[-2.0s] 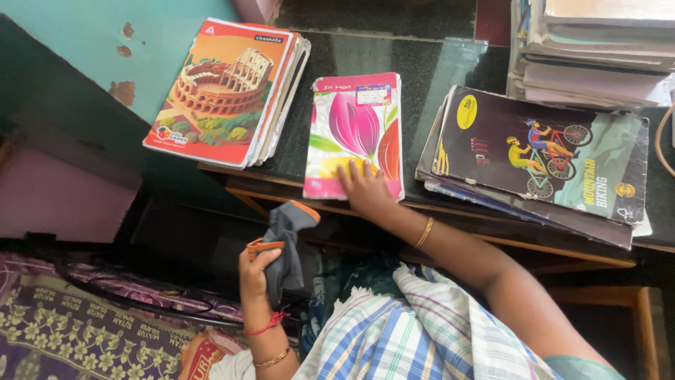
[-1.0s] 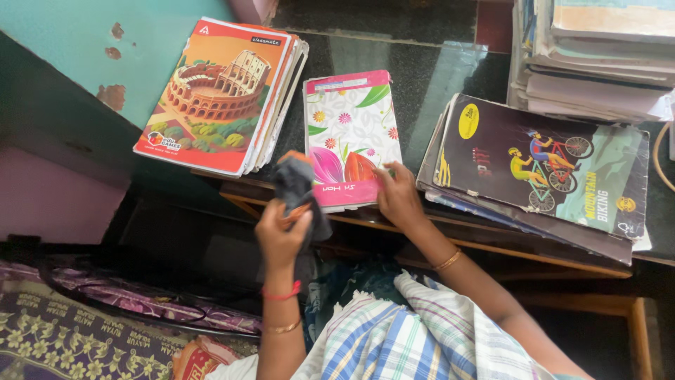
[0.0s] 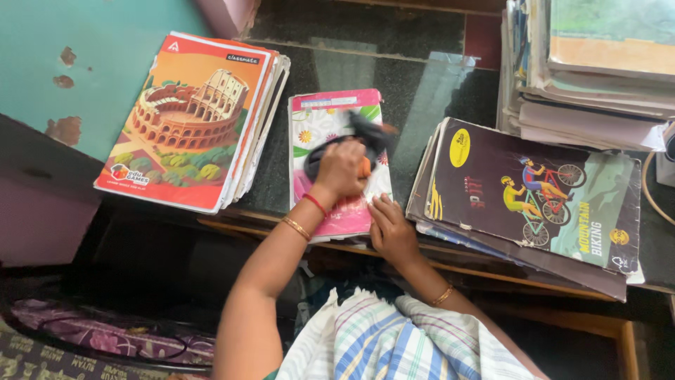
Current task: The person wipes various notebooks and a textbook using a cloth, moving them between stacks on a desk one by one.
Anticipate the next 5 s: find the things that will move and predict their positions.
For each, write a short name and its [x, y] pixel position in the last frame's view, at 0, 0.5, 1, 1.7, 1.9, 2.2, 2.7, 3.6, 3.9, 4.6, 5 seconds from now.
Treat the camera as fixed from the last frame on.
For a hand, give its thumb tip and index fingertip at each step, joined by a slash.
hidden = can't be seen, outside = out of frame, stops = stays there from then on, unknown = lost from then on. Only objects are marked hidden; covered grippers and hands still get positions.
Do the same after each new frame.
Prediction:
pink tulip notebook: [340, 164] [340, 164] [340, 164] [340, 164] [340, 164] [340, 164] [340, 164] [340, 164] [340, 164] [340, 158] [378, 117]
grey cloth with orange trim: [353, 146] [378, 121] [365, 192] [357, 192] [336, 173] [351, 170] [366, 116] [314, 192] [291, 221] [276, 279] [298, 197]
left hand: [362, 176]/[360, 157] [379, 148]/[373, 121] [367, 217]/[356, 198] [366, 218]/[352, 200] [333, 189]/[319, 181] [347, 194]/[329, 168] [371, 139]/[356, 126] [326, 217]/[306, 207] [300, 246]/[283, 245] [283, 284]/[269, 285] [317, 222]/[296, 217]
right hand: [374, 220]/[370, 204] [374, 219]/[371, 203] [372, 222]/[374, 212] [373, 224]/[373, 212] [373, 224]/[370, 208] [373, 222]/[370, 207] [373, 221]/[370, 206] [372, 225]/[369, 212] [373, 226]/[369, 212] [340, 212]/[326, 190] [387, 136]/[386, 124]

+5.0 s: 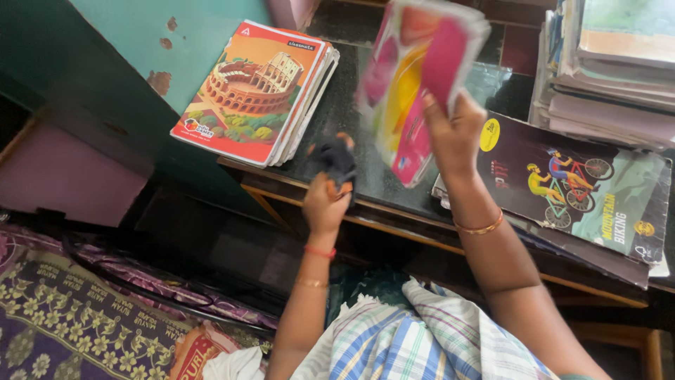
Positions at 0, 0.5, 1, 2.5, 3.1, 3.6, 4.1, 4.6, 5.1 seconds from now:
pink tulip notebook: [420, 87] [270, 101] [262, 93] [254, 87] stops
grey cloth with orange trim: [335, 164] [367, 165] [366, 164] [365, 160] [362, 161] [363, 161] [355, 154] [298, 173] [333, 166]
mountain biking notebook: [570, 185] [570, 185] [570, 185] [570, 185] [549, 175] [528, 170] [506, 143] [364, 142] [366, 145]
dark astronaut notebook: [575, 254] [575, 254] [575, 254] [575, 254] [575, 254] [511, 227] [502, 195] [529, 194] [541, 192]
left hand: [349, 189]/[331, 181] [366, 188]/[351, 180] [368, 182]/[359, 179] [368, 180]/[356, 174] [368, 181]/[354, 174] [368, 181]/[353, 173] [358, 174]/[343, 169] [301, 191]/[285, 184] [339, 180]/[327, 177]
right hand: [427, 96]/[428, 86] [323, 171]/[311, 160] [275, 156]/[292, 127] [569, 235]/[580, 210] [600, 240]/[612, 217] [586, 248]/[577, 215] [537, 181]/[539, 166] [326, 192]/[325, 177] [462, 210]/[462, 176]

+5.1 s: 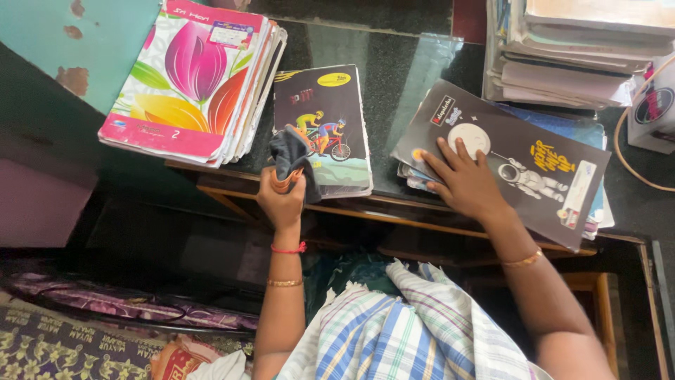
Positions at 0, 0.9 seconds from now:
dark astronaut notebook: [502, 161] [533, 168]
left hand: [300, 172]/[286, 171] [315, 174]/[297, 170]
right hand: [429, 187]/[425, 153] [349, 206]/[352, 176]

